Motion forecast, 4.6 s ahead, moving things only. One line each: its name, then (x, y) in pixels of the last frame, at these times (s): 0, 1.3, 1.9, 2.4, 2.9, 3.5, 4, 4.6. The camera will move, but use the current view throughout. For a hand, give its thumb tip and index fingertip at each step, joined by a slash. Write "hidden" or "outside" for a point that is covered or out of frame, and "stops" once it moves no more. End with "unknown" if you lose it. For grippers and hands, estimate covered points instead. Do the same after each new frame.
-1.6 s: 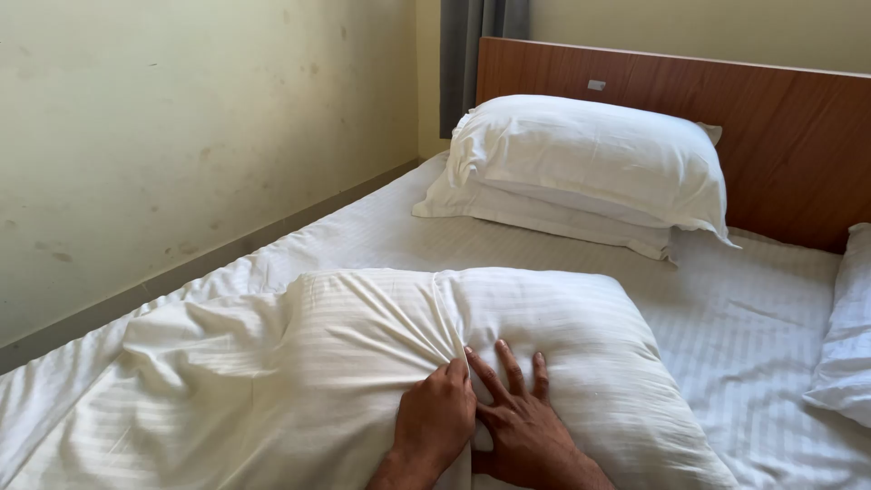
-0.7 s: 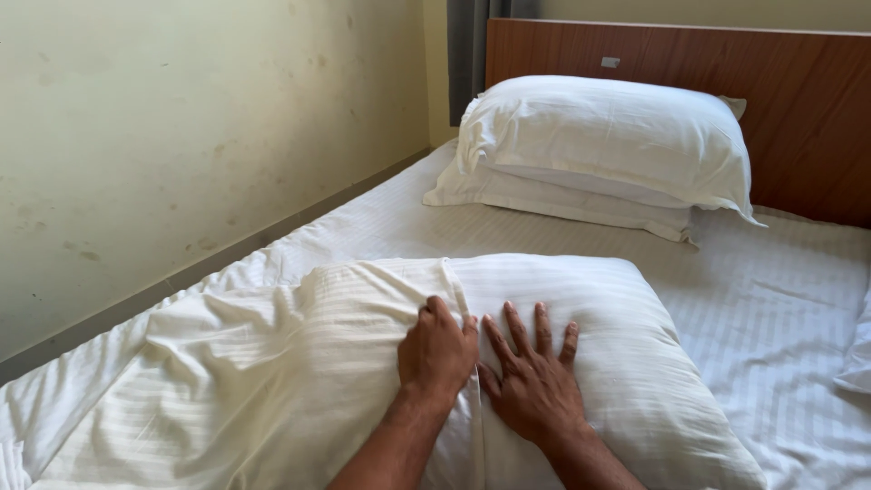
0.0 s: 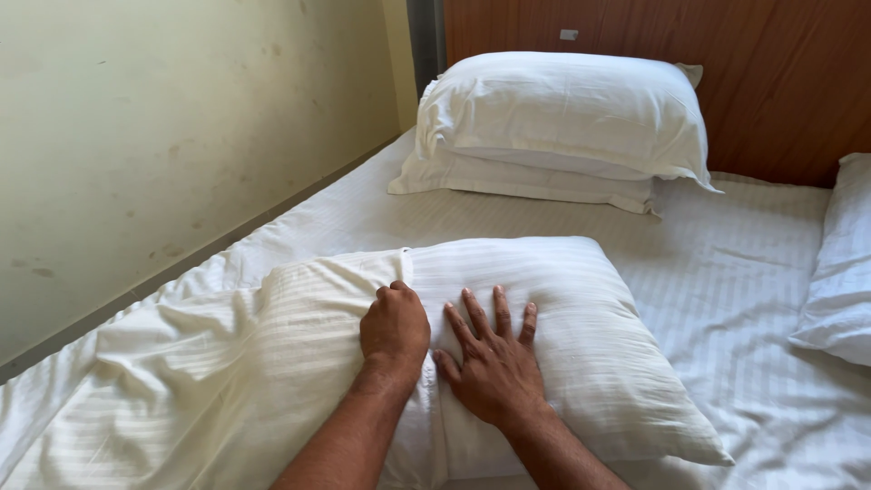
white striped pillow: (544, 347) (543, 336) (546, 326) (546, 335) (547, 321) (549, 326) (558, 342) (559, 346)
cream striped pillowcase: (265, 374) (282, 344) (289, 336) (286, 344) (291, 337) (285, 344) (269, 359) (266, 365)
left hand: (408, 303)/(394, 300) (426, 309)/(406, 297) (435, 270)/(427, 270) (432, 284)/(427, 283) (439, 251)/(433, 259) (442, 284)/(433, 277) (450, 318)/(443, 315) (444, 380)/(434, 364)
right hand: (439, 355)/(450, 303) (444, 306)/(451, 269) (441, 307)/(447, 271) (445, 313)/(445, 280) (445, 315)/(441, 283) (448, 311)/(447, 296) (452, 356)/(455, 311) (452, 377)/(450, 332)

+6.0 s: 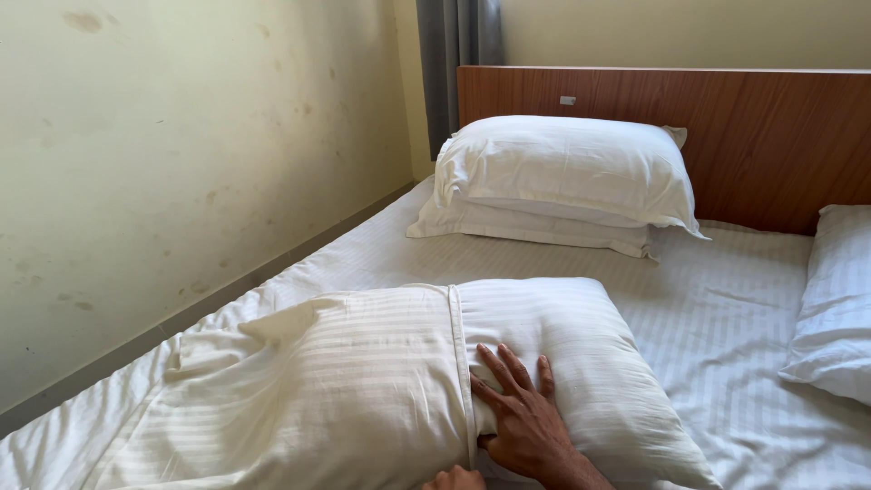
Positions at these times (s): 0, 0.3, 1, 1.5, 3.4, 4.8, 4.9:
white striped pillow: (565, 374) (568, 376) (566, 371) (568, 372) (573, 365) (565, 348) (568, 345)
cream striped pillowcase: hidden (309, 391) (304, 388) (301, 381) hidden (322, 348) (322, 345)
right hand: (498, 447)/(468, 375) (501, 443)/(469, 378) (496, 398)/(484, 367) (482, 399)/(477, 352) (491, 411)/(486, 353) (493, 343)/(485, 313) (492, 341)/(485, 313)

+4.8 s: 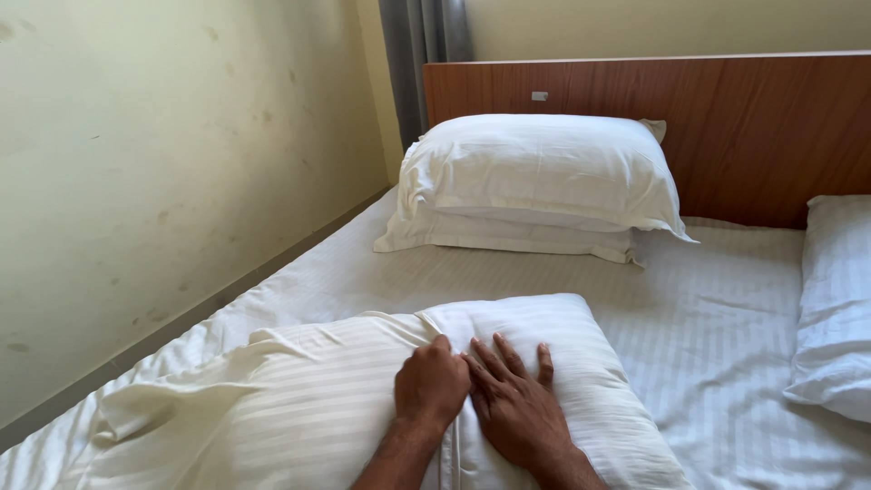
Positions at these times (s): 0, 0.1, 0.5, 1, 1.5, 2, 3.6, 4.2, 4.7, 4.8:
white striped pillow: (558, 388) (561, 385) (557, 383) (555, 376) (540, 373) (538, 363) (536, 362) (519, 366) (508, 362) (512, 360)
cream striped pillowcase: (279, 408) (279, 404) (278, 401) (283, 397) (278, 399) (294, 391) hidden (291, 407) (285, 407) (285, 411)
left hand: (458, 353)/(446, 357) (452, 348)/(438, 350) (455, 339)/(446, 337) (430, 319)/(427, 321) (422, 324)/(417, 328) (446, 308)/(445, 311) unknown
right hand: (476, 387)/(466, 351) (475, 385)/(466, 350) (473, 373)/(468, 336) (469, 392)/(467, 384) (440, 354)/(436, 330) (451, 368)/(443, 351) (461, 431)/(452, 391) (467, 398)/(478, 357) (527, 364)/(558, 338) (558, 353)/(597, 344)

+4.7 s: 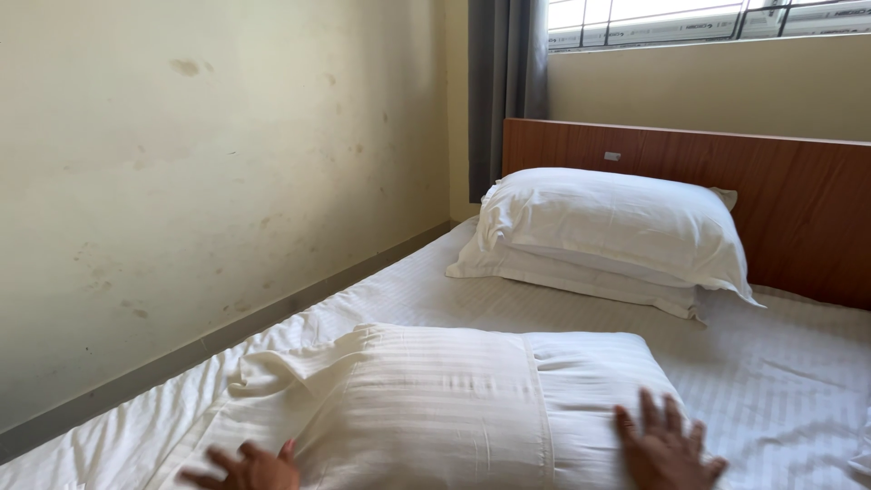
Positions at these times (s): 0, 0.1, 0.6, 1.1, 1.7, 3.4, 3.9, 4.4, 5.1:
white striped pillow: (592, 406) (593, 405) (601, 408) (599, 411) (609, 388) (583, 417) (585, 411) (585, 406) (567, 393)
cream striped pillowcase: (374, 408) (374, 411) (376, 410) (382, 403) (394, 385) hidden hidden hidden (377, 408)
right hand: (615, 411)/(647, 391) (646, 407)/(686, 406) (669, 406)/(706, 432) (662, 419)/(663, 407) (683, 398)/(686, 368) (698, 448)/(695, 415) (556, 436)/(559, 416) (497, 480)/(504, 446) (490, 468)/(505, 464)

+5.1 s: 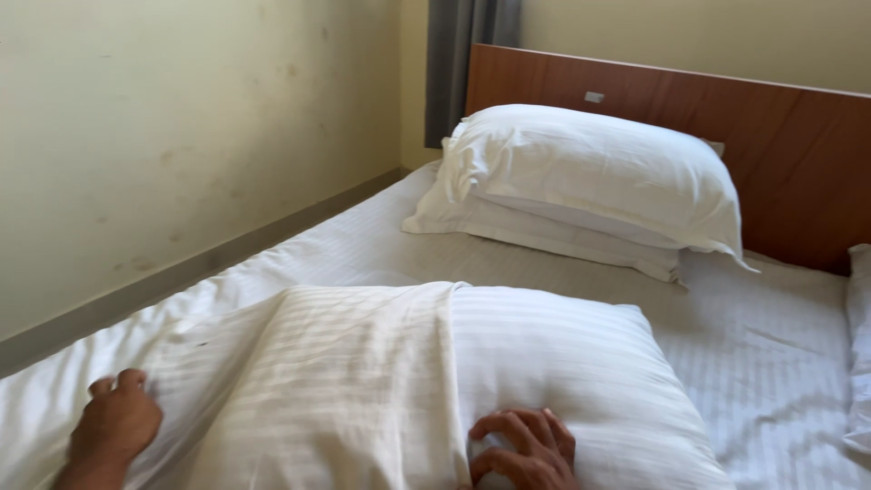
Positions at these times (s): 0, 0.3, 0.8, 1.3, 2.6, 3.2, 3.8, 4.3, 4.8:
white striped pillow: (558, 384) (555, 377) (599, 428) (601, 427) (619, 431) (608, 422) (617, 428) (614, 421) (615, 417)
cream striped pillowcase: (313, 388) (301, 379) (306, 415) (286, 396) (301, 409) (303, 412) (305, 415) (312, 423) (313, 423)
left hand: (143, 396)/(141, 378) (155, 371)/(144, 352) (469, 478)/(437, 467) (435, 479)/(423, 483) outside/(470, 485) unknown
right hand: (463, 480)/(480, 474) (465, 474)/(479, 479) outside/(486, 453) outside/(499, 475) outside/(514, 458) outside/(508, 488) outside/(526, 444) outside/(518, 465) outside/(515, 463)

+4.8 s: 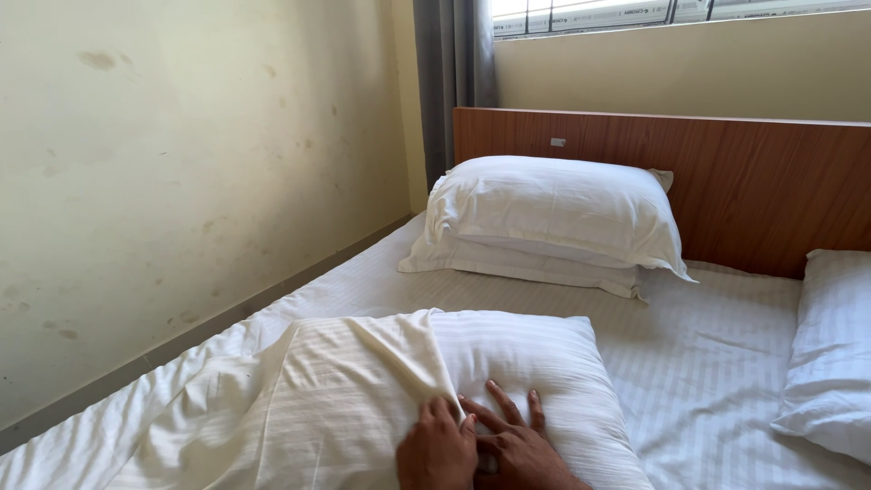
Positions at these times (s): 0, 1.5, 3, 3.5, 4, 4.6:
white striped pillow: (533, 395) (541, 376) (541, 388) stops
cream striped pillowcase: (306, 404) (323, 388) hidden hidden (326, 397) (323, 387)
left hand: (471, 416)/(444, 411) (474, 350)/(465, 347) unknown
right hand: (477, 468)/(463, 437) (475, 421)/(472, 416) (496, 412)/(480, 384) (500, 422)/(482, 391) (495, 417)/(477, 387) (503, 420)/(479, 383)

